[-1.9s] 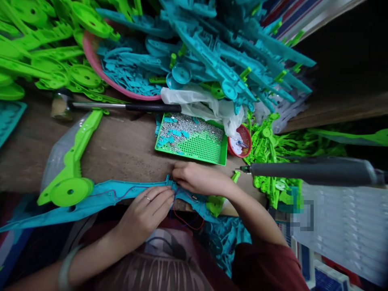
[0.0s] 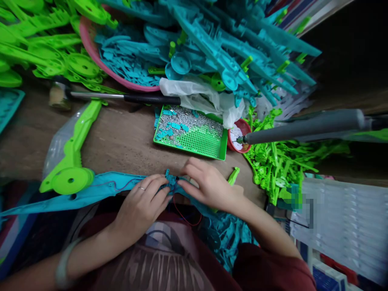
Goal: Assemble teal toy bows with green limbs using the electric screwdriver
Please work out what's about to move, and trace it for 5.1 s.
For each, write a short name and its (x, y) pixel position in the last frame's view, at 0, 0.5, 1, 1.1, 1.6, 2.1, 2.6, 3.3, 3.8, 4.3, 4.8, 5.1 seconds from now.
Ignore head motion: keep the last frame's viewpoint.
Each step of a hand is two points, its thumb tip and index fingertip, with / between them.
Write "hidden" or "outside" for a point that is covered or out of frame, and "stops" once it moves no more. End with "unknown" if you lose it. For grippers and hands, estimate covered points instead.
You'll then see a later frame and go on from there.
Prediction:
left hand: (169, 194)/(170, 190) (175, 195)/(181, 193) (178, 191)/(178, 192) (180, 190)/(178, 191) (175, 195)/(181, 188) (179, 193)/(179, 191) (181, 193)/(178, 192) (182, 200)/(186, 196) (185, 190)/(184, 192) (185, 202)/(192, 193) (187, 199)/(189, 194) (190, 195)/(186, 195)
right hand: (179, 182)/(181, 180) (181, 216)/(184, 202) (185, 211)/(183, 199) (188, 212)/(185, 200) (212, 192)/(205, 188) (188, 206)/(183, 194) (197, 198)/(191, 194) (198, 207)/(189, 199) (199, 196)/(192, 195) (198, 192)/(193, 192) (202, 193)/(199, 194) (204, 199)/(199, 191)

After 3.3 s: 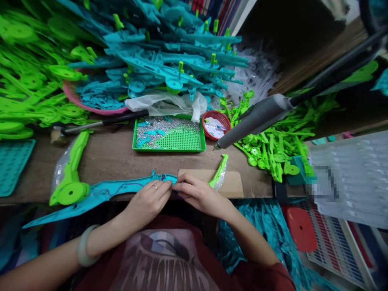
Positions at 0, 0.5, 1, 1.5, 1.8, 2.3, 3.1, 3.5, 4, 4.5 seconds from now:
teal bow body with green limbs: (155, 181) (155, 182) (155, 180) (156, 180) (157, 183) (162, 185) (161, 184) (162, 185) (160, 180) (158, 182)
left hand: (166, 193)/(172, 189) (169, 184)/(171, 187) (172, 195)/(178, 186) (172, 191)/(176, 188) (177, 188)/(175, 190) (181, 191)/(183, 183) (178, 189)/(180, 184) (180, 189)/(180, 184) (178, 190)/(184, 187) (168, 189)/(167, 188)
right hand: (182, 195)/(170, 189) (182, 185)/(177, 187) (183, 183)/(181, 185) (189, 184)/(188, 187) (191, 189)/(186, 183) (194, 195)/(192, 187) (198, 197)/(190, 192) (199, 194)/(190, 190) (199, 185)/(196, 188) (194, 180)/(192, 184)

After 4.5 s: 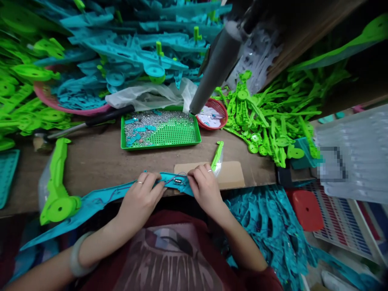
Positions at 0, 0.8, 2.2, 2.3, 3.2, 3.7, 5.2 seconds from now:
left hand: (164, 187)/(162, 186) (165, 186)/(167, 182) (164, 184)/(167, 185) (164, 183)/(166, 185) (160, 189)/(164, 184) (158, 193)/(159, 187) outside
right hand: (189, 175)/(188, 179) (185, 179)/(185, 182) (184, 191)/(185, 193) (181, 189)/(185, 192) (183, 189)/(187, 190) (188, 190)/(190, 191) unknown

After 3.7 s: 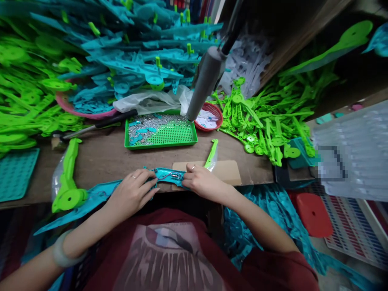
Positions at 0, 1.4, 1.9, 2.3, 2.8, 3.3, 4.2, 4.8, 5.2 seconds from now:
teal bow body with green limbs: (150, 177) hidden (164, 176) stops
teal bow cover shell: hidden outside hidden (21, 117) (139, 179) (144, 181) (164, 163) (158, 176) (161, 171)
left hand: (156, 187)/(158, 182) outside unknown

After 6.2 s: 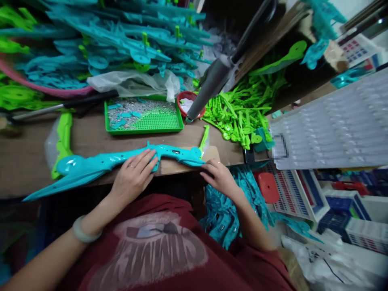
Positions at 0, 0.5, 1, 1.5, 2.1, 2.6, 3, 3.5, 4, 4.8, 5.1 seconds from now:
grey electric screwdriver: (210, 86) (200, 71) (180, 77) (176, 81) (158, 88) (157, 133) (166, 78) (172, 92) (178, 83) (169, 151) (194, 73)
left hand: (152, 171)/(161, 157) (152, 170)/(162, 157) (149, 169)/(160, 158) (149, 171)/(160, 160) (150, 174)/(159, 164) (143, 171)/(155, 167) (149, 170)/(158, 162) (148, 169)/(158, 159) (150, 170)/(158, 160) (149, 173)/(156, 162) (145, 141)/(151, 133)
right hand: (204, 172)/(203, 170) (191, 94)/(189, 82) (156, 80)/(162, 76) (153, 84)/(159, 83) (143, 117)/(146, 98) (134, 143)/(130, 147) (147, 104)/(147, 89) (150, 106)/(152, 97) (158, 108)/(160, 93) (148, 169)/(143, 165) (164, 88)/(164, 81)

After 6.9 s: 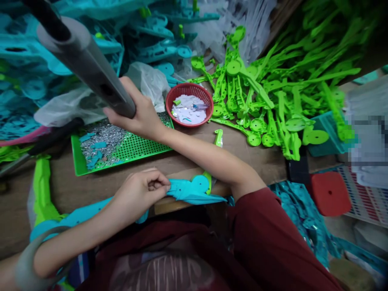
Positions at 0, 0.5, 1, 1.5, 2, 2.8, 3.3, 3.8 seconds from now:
grey electric screwdriver: (91, 66) (89, 68) (103, 69) (125, 69) (124, 66) hidden hidden hidden
left hand: (169, 186)/(168, 189) (168, 186)/(170, 191) (162, 210)/(172, 197) (167, 207)/(173, 194) (165, 208)/(174, 192) (165, 216)/(173, 196) (170, 218)/(176, 206) (170, 215)/(177, 201)
right hand: (122, 97)/(141, 110) (99, 106)/(110, 95) (105, 109)/(103, 96) (107, 111)/(117, 102) (107, 111)/(116, 99) unknown

